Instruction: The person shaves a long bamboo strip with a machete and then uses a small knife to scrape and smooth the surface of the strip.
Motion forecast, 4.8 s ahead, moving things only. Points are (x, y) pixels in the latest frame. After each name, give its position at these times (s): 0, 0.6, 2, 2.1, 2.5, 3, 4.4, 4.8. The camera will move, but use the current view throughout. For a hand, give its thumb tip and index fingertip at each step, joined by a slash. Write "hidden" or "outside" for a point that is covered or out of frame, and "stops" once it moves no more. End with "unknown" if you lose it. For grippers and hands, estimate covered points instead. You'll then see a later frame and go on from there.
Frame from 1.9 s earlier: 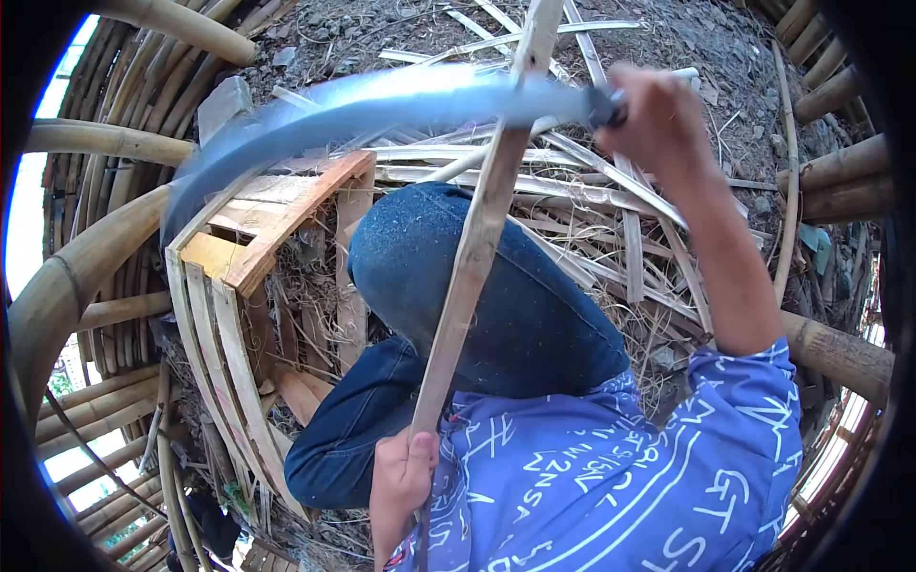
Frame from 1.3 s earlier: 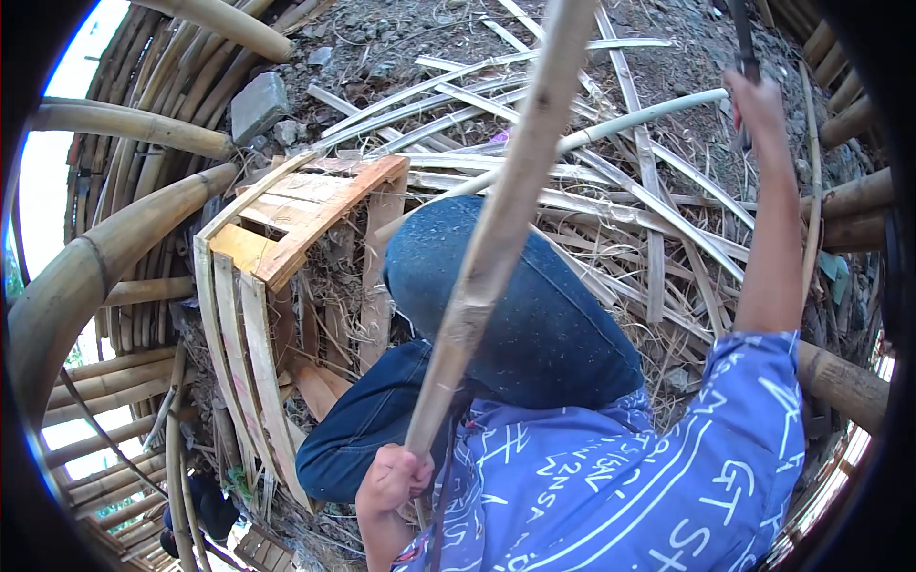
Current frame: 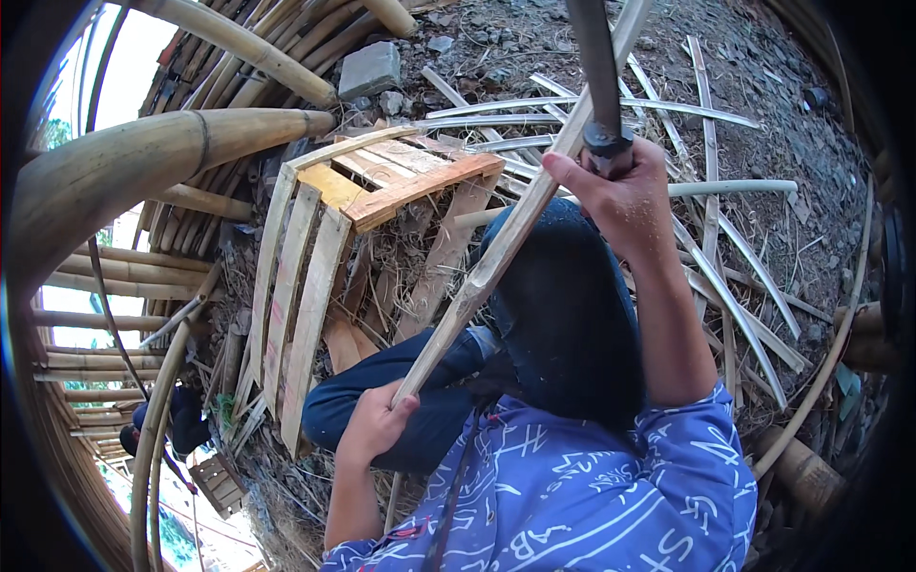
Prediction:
long flat bamboo strip: (501, 250) (559, 247) (440, 221) (429, 209) (566, 229) (578, 214) (560, 249) (565, 259)
steel machete: (594, 50) (454, 145) (762, 122) (780, 105) (667, 120) (484, 245) (501, 153) (561, 145)
left hand: (418, 389)/(411, 406) (500, 338)/(474, 362) (410, 361)/(405, 386) (398, 350)/(396, 378) (475, 361)/(443, 387) (484, 379)/(451, 400) (499, 373)/(470, 391) (496, 371)/(463, 395)
right hand: (551, 157)/(575, 167) (620, 277)/(633, 278) (748, 199)/(754, 211) (753, 204)/(755, 219) (667, 235)/(679, 243) (635, 239)/(659, 230) (667, 197)/(680, 192) (709, 197)/(722, 193)

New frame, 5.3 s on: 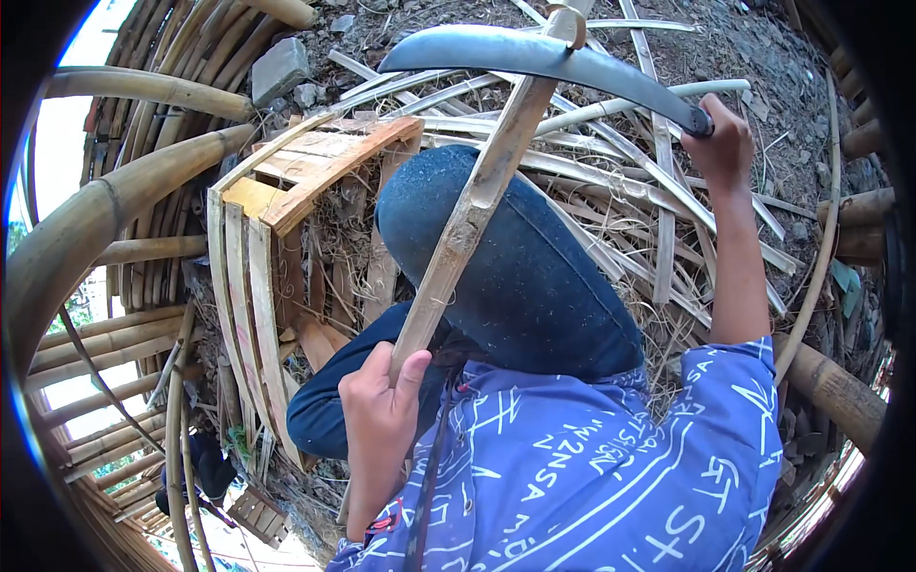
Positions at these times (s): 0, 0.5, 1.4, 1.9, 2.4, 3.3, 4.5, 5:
long flat bamboo strip: (481, 197) (452, 172) (374, 168) (467, 169) (345, 174) (502, 196) (528, 219) (513, 258)
steel machete: (551, 60) (450, 59) (751, 46) (461, 32) (773, 93) (643, 46) hidden hidden
left hand: (423, 347)/(400, 377) (412, 330)/(401, 350) (346, 355)/(349, 381) (398, 364)/(372, 392) (332, 386)/(336, 413) (398, 396)/(384, 408) (413, 390)/(389, 408) (422, 391)/(403, 404)
right hand: (690, 121)/(701, 106) (627, 134)/(638, 123) (705, 134)/(709, 151) (630, 104)/(633, 105) (735, 153)/(735, 169) (557, 142)/(565, 153) (572, 135)/(569, 145) (600, 167)/(600, 170)

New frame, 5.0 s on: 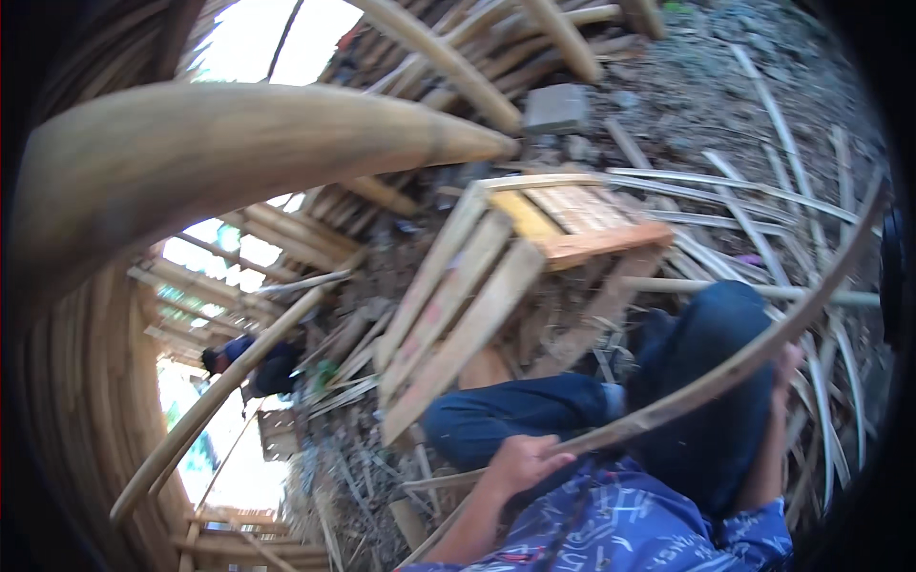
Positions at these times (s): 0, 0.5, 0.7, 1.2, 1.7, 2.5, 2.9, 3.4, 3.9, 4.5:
long flat bamboo strip: (701, 389) (712, 372) (726, 356) (731, 340) (728, 337) (710, 341) (713, 336) (709, 317) (698, 329) (612, 294)
steel machete: hidden (844, 271) (879, 306) (725, 213) (773, 190) (717, 264) (799, 164) hidden (738, 184) hidden
left hand: (574, 450)/(547, 451) (562, 450)/(537, 450) (562, 447)/(534, 452) (577, 447)/(544, 450) (567, 450)/(538, 453) (533, 442)/(504, 449) (534, 441)/(502, 446) (516, 441)/(488, 447) (502, 437)/(474, 438) (461, 441)/(450, 445)
right hand: (780, 345)/(778, 349) (778, 322)/(775, 331) (799, 330)/(803, 339) (789, 363)/(801, 354) (848, 307)/(853, 302) (811, 366)/(818, 354) (854, 303)/(856, 302) (845, 336)/(846, 346) (822, 309)/(826, 307) unknown

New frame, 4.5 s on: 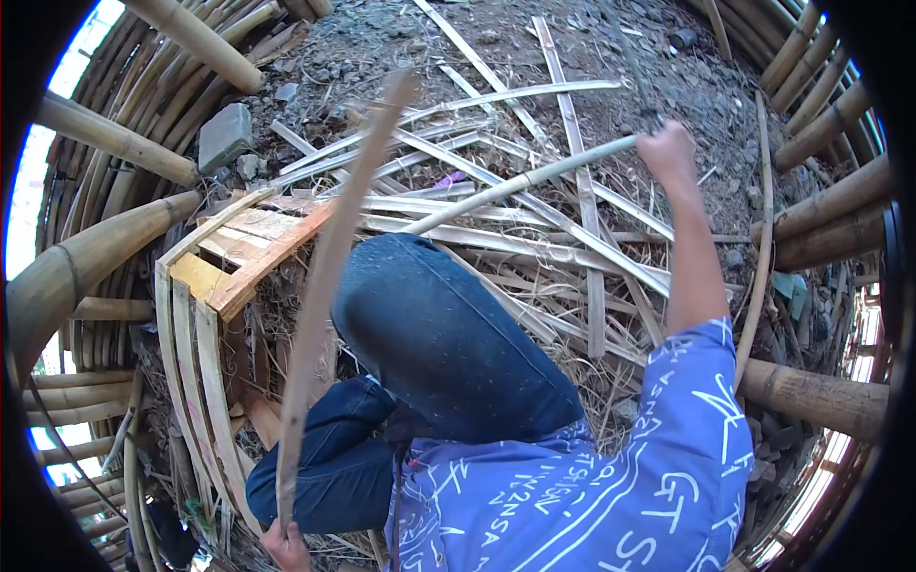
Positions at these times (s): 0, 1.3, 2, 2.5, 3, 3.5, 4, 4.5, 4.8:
long flat bamboo strip: (319, 293) (386, 310) (422, 331) (404, 336) (379, 302) (401, 323) (411, 326) (400, 299) (409, 298)
steel machete: (634, 71) (596, 122) (400, 110) (614, 147) (346, 163) (329, 254) (602, 94) (537, 150) (344, 215)
left hand: (292, 512)/(293, 517) (289, 531)/(289, 531) (293, 535)/(282, 537) (291, 544)/(285, 541) (296, 523)/(296, 539) (320, 512)/(311, 526) (314, 533)/(310, 529) (321, 485)/(319, 502) (346, 460)/(333, 474)
right hand: (641, 135)/(649, 142) (599, 225)/(604, 227) (545, 201)/(552, 201) (619, 193)/(626, 197) (514, 277)/(530, 275) (510, 245)/(518, 232) (621, 154)/(626, 161) (540, 256)/(549, 246) (517, 260)/(521, 240)

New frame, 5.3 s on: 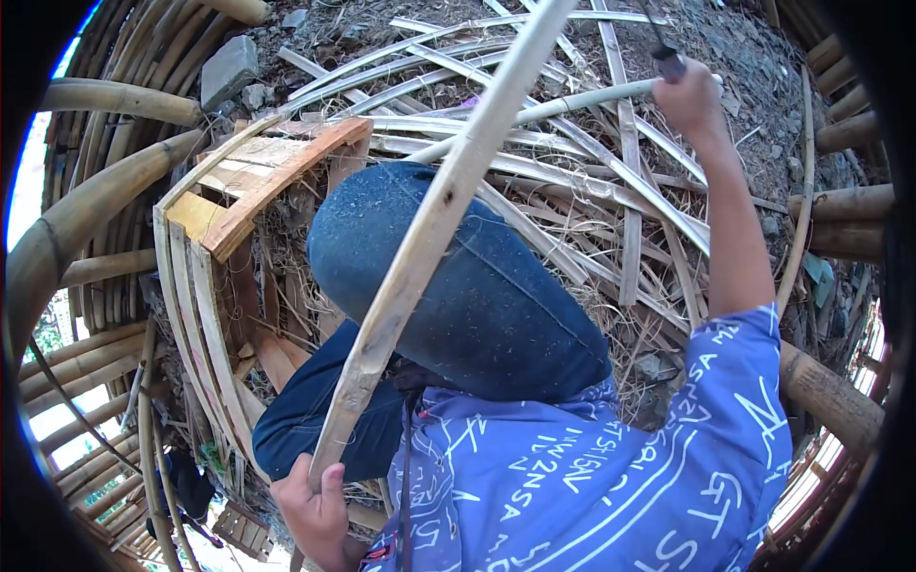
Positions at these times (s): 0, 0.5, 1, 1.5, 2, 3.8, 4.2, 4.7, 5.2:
long flat bamboo strip: (431, 236) (411, 212) (406, 229) (402, 234) (408, 228) (273, 272) (332, 349) (400, 232) (425, 240)
steel machete: (651, 21) (371, 59) (340, 99) (382, 67) (642, 44) (620, 2) (734, 50) (759, 49) outside
left hand: (335, 454)/(322, 477) (328, 431)/(318, 454) (341, 446)/(322, 478) (344, 450)/(333, 481) (330, 461)/(326, 477) (277, 397)/(281, 403) (347, 456)/(344, 448) (339, 451)/(348, 470) (318, 439)/(325, 461)
right hand: (658, 75)/(664, 83) (572, 186)/(568, 180) (561, 134)/(570, 128) (588, 104)/(590, 98) (657, 113)/(662, 119) (558, 42)/(571, 57) (658, 57)/(666, 78) (621, 115)/(637, 107) (479, 92)/(496, 107)

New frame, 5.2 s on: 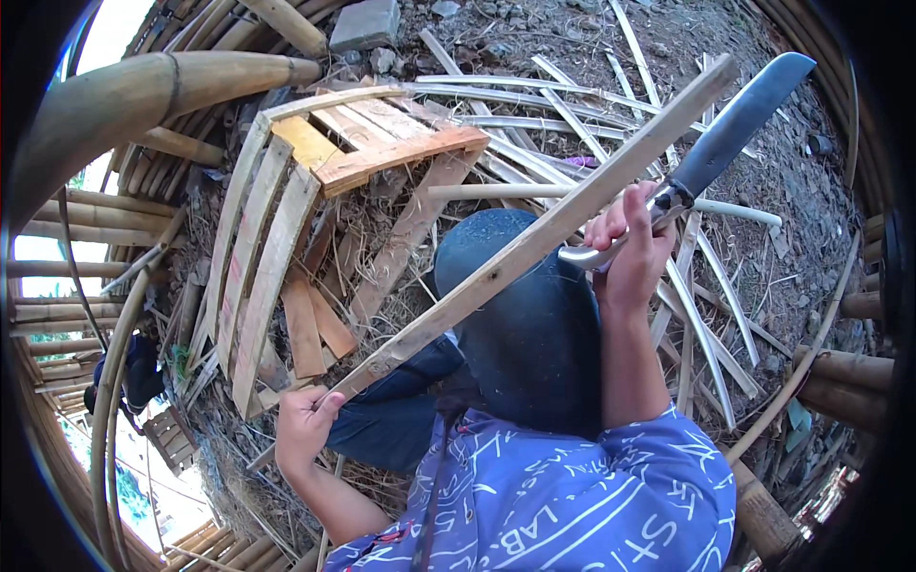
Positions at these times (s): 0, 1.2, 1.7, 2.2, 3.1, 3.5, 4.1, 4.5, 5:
long flat bamboo strip: (512, 262) (529, 250) (534, 236) (546, 226) (342, 148) (394, 140) (421, 124) (445, 115) (460, 103)
steel machete: (720, 146) (777, 161) (502, 102) (637, 96) (685, 175) (672, 194) stops
left hand: (342, 388)/(332, 411) (432, 340)/(386, 358) (455, 307)/(411, 327) (456, 301)/(406, 326) (322, 275)/(330, 307) (344, 265)/(342, 299) (348, 246)/(347, 270) (362, 236)/(353, 264) (360, 258)/(343, 288)
right hand: (631, 182)/(632, 195) (654, 227)/(674, 219) (623, 261)/(623, 235) (668, 232)/(668, 224) (685, 267)/(689, 265) (677, 250)/(692, 244) (572, 163)/(571, 160) (566, 161)/(567, 163) (569, 168)/(569, 168)

